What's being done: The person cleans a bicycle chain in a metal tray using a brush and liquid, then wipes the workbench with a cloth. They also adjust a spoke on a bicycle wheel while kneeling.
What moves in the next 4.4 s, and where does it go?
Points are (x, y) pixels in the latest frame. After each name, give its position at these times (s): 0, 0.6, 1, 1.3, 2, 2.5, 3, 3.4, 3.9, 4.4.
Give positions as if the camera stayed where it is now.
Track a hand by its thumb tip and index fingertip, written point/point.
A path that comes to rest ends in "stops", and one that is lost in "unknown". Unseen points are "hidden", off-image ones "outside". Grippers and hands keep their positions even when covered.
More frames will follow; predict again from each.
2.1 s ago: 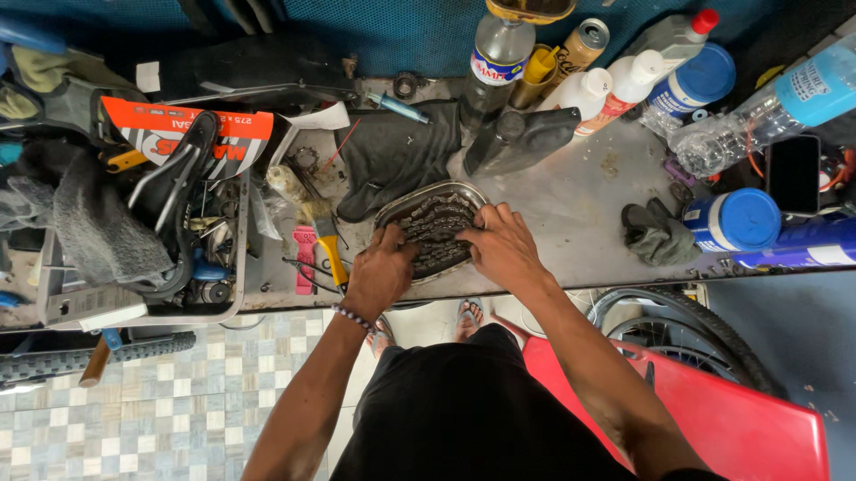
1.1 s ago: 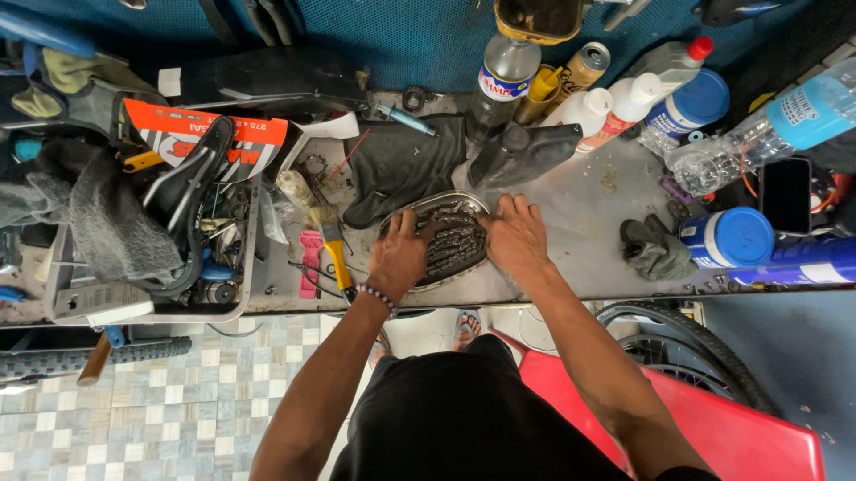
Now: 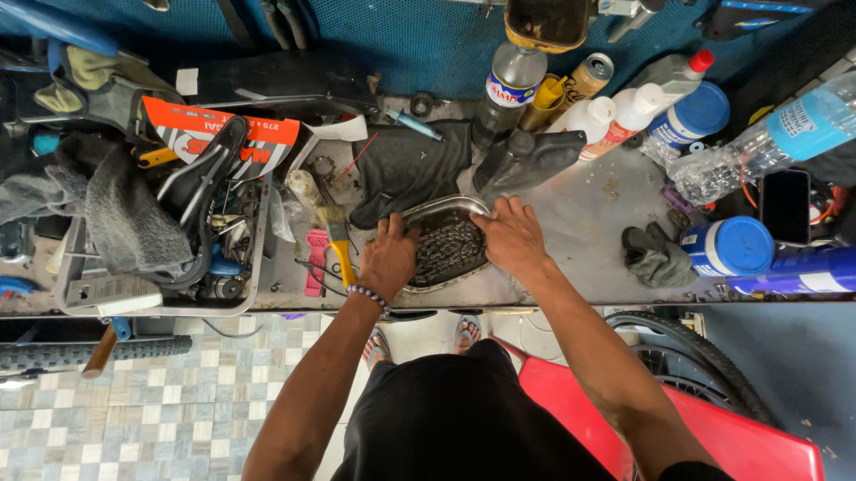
yellow-handled brush: (338, 244) (337, 229) (387, 212) (453, 207) (503, 234) (499, 236) (467, 238) (449, 263) (484, 244) (430, 235)
left hand: (408, 252)/(413, 237) (363, 254)/(338, 255) (399, 242)/(376, 239) (440, 229)/(426, 218) (458, 273)/(429, 238) (441, 284)/(422, 243) (436, 275)/(423, 245) (430, 278)/(425, 253) (433, 275)/(425, 250) (432, 277)/(431, 247)
right hand: (492, 240)/(473, 222) (481, 236)/(463, 210) (433, 240)/(409, 211) (461, 223)/(459, 202) (489, 241)/(497, 231) (485, 244)/(491, 228) (461, 247)/(464, 234) (451, 261)/(455, 247) (467, 256)/(470, 247) (439, 241)/(428, 226)

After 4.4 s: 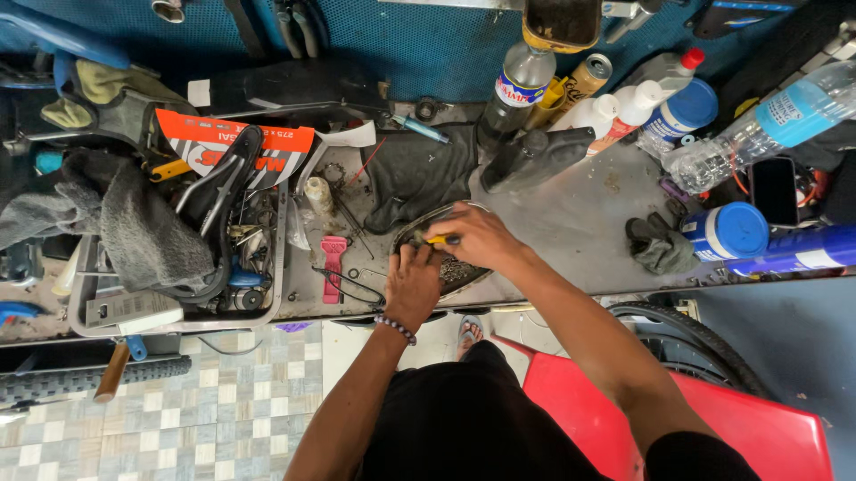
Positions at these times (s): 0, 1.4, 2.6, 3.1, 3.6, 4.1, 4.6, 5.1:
yellow-handled brush: (436, 240) (468, 257) (452, 240) (446, 245) (488, 218) (460, 255) (496, 237) (461, 268)
right hand: (446, 246)/(435, 231) (475, 263)/(469, 252) (452, 247)/(455, 233) (454, 249)/(451, 236) (473, 236)/(478, 221) (463, 260)/(469, 245) (481, 251)/(483, 237) (471, 271)/(468, 255)

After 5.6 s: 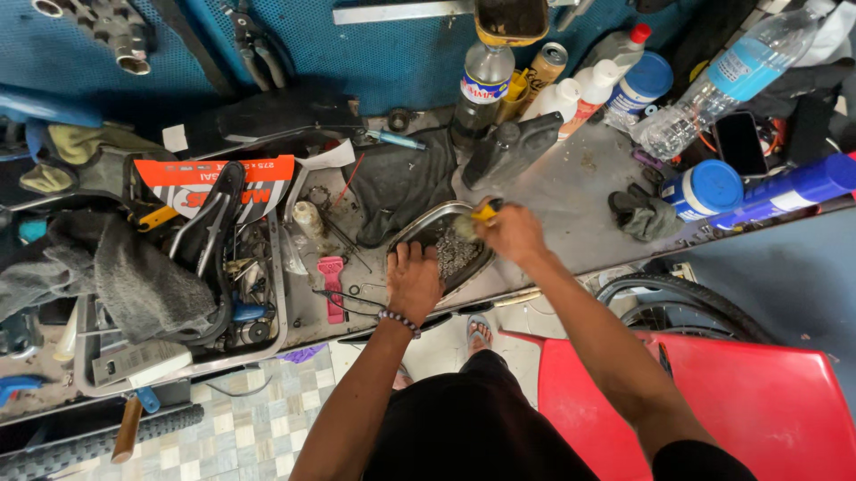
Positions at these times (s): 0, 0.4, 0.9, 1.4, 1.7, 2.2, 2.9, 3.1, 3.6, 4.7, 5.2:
yellow-handled brush: (481, 215) (485, 208) (454, 240) (490, 218) (486, 226) (460, 245) (435, 225) (446, 205) (445, 256) (475, 201) (451, 238)
right hand: (468, 229)/(473, 216) (471, 224)/(479, 219) (460, 244)/(460, 229) (477, 239)/(484, 229) (473, 244)/(481, 231) (461, 259)/(465, 248) (433, 236)/(430, 223) (444, 224)/(440, 212) (451, 254)/(460, 250) (454, 223)/(467, 222) (453, 244)/(461, 240)

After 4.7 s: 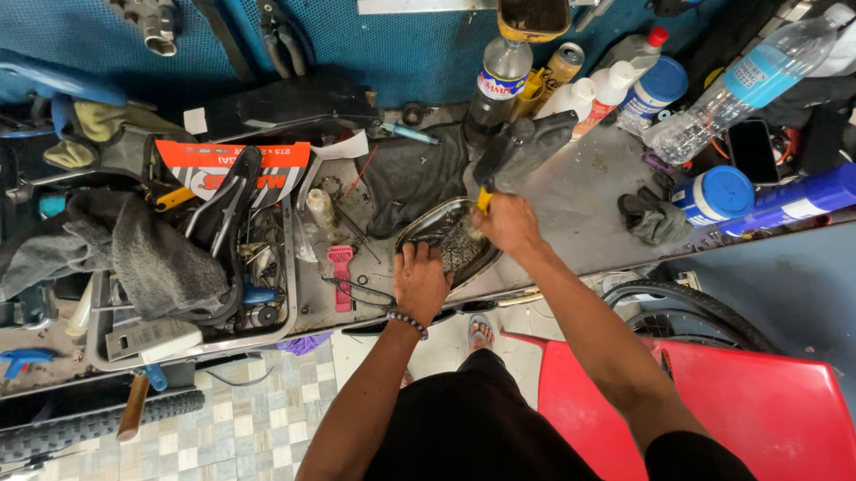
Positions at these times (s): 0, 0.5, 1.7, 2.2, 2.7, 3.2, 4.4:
oval metal tray: (449, 246) (449, 244) (450, 241) (450, 246) (446, 244) (456, 244) (478, 234)
yellow-handled brush: (483, 202) (458, 238) (462, 251) (477, 205) (478, 215) (487, 248) (513, 207)
left hand: (451, 275)/(434, 257) (452, 274)/(434, 256) (450, 273)/(433, 256) (451, 272)/(434, 256) (450, 270)/(432, 255) (428, 219)/(420, 218) (443, 251)/(444, 243)
right hand: (462, 223)/(475, 222) (461, 243)/(468, 240) (467, 253)/(473, 246) (471, 215)/(481, 212) (476, 224)/(484, 220) (476, 258)/(478, 246) (510, 218)/(510, 206)

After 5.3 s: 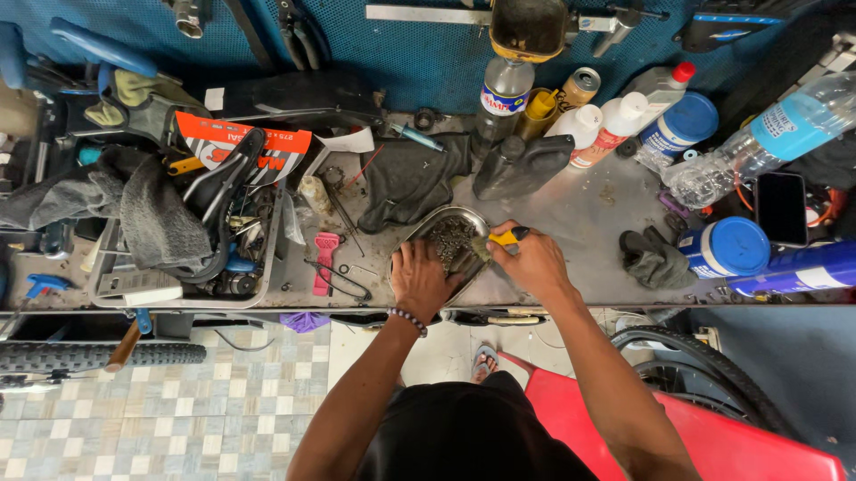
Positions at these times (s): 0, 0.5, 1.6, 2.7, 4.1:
yellow-handled brush: (500, 239) (500, 237) (460, 238) (458, 246) (446, 243)
left hand: (462, 277)/(429, 250) (433, 287)/(415, 256) (434, 279)/(417, 262) stops
right hand: (490, 247)/(495, 234) (487, 244)/(495, 231) (452, 253)/(454, 241) (449, 264)/(445, 254) (446, 250)/(446, 237)

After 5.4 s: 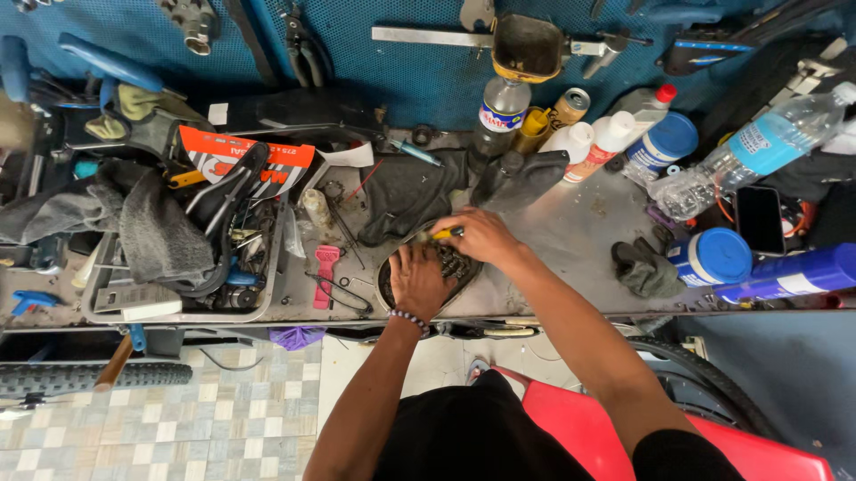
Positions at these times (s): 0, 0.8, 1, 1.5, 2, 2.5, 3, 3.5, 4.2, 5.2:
yellow-handled brush: (440, 235) (471, 237) (472, 238) (467, 254) (459, 257) (459, 255) (473, 223) (443, 242) (430, 259) (472, 250)
left hand: (452, 284)/(426, 250) (448, 285)/(432, 262) (447, 285)/(432, 267) (448, 282)/(434, 264) (445, 284)/(434, 266) (442, 283)/(432, 263) (437, 287)/(414, 259) (432, 284)/(412, 264) (430, 284)/(407, 266) (423, 298)/(390, 270)
right hand: (446, 240)/(437, 230) (466, 254)/(461, 240) (471, 256)/(464, 242) (467, 261)/(464, 247) (466, 261)/(460, 243) (467, 263)/(458, 249) (459, 238)/(460, 225) (438, 252)/(439, 239) (433, 262)/(441, 253) (461, 260)/(462, 248)

